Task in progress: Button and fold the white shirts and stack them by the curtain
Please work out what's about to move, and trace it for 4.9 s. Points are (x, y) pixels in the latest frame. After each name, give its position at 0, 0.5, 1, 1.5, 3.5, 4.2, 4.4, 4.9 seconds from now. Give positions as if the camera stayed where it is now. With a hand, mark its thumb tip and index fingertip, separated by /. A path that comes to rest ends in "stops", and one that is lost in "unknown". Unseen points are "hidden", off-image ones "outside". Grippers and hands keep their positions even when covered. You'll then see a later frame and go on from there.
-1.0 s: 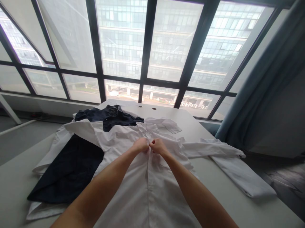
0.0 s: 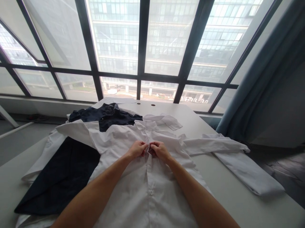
white long-sleeved button-up shirt: (149, 181) (149, 182) (149, 182) (150, 182) (147, 182) (146, 187) stops
left hand: (152, 143)/(148, 149) (151, 142)/(148, 149) (149, 144)/(147, 148) (150, 143)/(149, 146) (142, 143)/(143, 134) (139, 137)/(140, 138) (136, 135)/(137, 132) (142, 139)/(140, 135)
right hand: (149, 146)/(148, 147) (149, 146)/(149, 148) (149, 146)/(148, 148) (150, 145)/(151, 148) (159, 132)/(164, 129) (163, 137)/(165, 140) (165, 139)/(164, 140) (163, 146)/(164, 145)

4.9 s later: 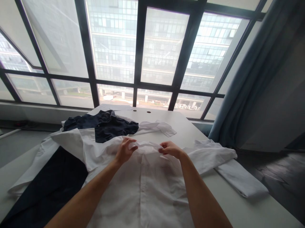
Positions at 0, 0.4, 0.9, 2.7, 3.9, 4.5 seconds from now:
white long-sleeved button-up shirt: (142, 195) (142, 195) (143, 195) (142, 197) (142, 192) (142, 188)
left hand: (138, 146)/(136, 142) (133, 142)/(133, 145) (144, 145)/(146, 143) (157, 159)/(155, 158) (138, 137)/(134, 140) (132, 141)/(130, 142)
right hand: (158, 152)/(159, 151) (161, 146)/(161, 151) (158, 148)/(157, 146) (156, 137)/(158, 139) (157, 138)/(158, 142) (163, 139)/(159, 142)

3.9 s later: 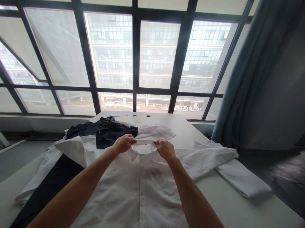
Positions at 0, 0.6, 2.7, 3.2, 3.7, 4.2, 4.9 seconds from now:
white long-sleeved button-up shirt: (142, 196) (142, 192) (144, 189) (145, 191) (145, 194) (146, 188) (147, 185)
left hand: (136, 141)/(133, 145) (131, 145)/(129, 146) (77, 133)/(76, 134) (131, 154)/(139, 154) (133, 168)/(136, 155) (136, 152)/(141, 150) (135, 139)/(136, 140)
right hand: (155, 142)/(157, 145) (161, 142)/(158, 145) (165, 165)/(166, 159) (161, 169)/(164, 154) (178, 178)/(179, 186) (176, 214)/(165, 181) (179, 178)/(176, 179)

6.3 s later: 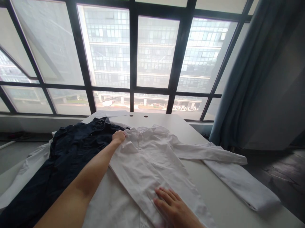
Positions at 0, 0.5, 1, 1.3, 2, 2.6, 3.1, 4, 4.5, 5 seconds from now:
white long-sleeved button-up shirt: (142, 185) (143, 187) (142, 186) (141, 189) (140, 198) (140, 192) (140, 191) (137, 192) (136, 193) (135, 198)
left hand: (127, 135)/(124, 135) (122, 132)/(119, 134) (121, 128)/(119, 126) (126, 145)/(125, 139) (131, 166)/(131, 156) (128, 149)/(127, 143) (127, 148)/(126, 141) (112, 161)/(112, 153) (112, 160)/(112, 153) (118, 169)/(123, 167)
right hand: outside/(151, 202) outside/(151, 205) outside/(151, 205) (154, 227)/(150, 199) outside/(145, 198) (144, 220)/(142, 186) unknown

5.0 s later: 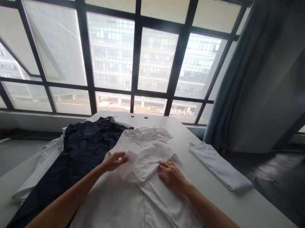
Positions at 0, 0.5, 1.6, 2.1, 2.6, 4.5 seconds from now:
white long-sleeved button-up shirt: (142, 181) (142, 187) (138, 175) (138, 172) (137, 173) (157, 207)
right hand: (160, 174)/(157, 166) (167, 178)/(160, 172) (159, 147)/(160, 142) (157, 139)/(159, 137) (156, 131)/(157, 132) unknown

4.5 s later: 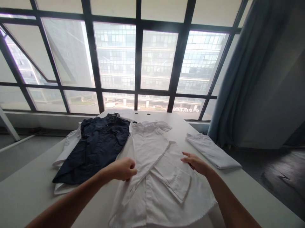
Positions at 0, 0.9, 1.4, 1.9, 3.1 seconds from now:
white long-sleeved button-up shirt: (152, 170) (147, 169) (147, 166) (150, 165) (149, 161)
left hand: (135, 173)/(129, 176) (141, 178)/(145, 170) (144, 160)/(147, 159) (147, 142)/(142, 145) (140, 132)/(135, 135)

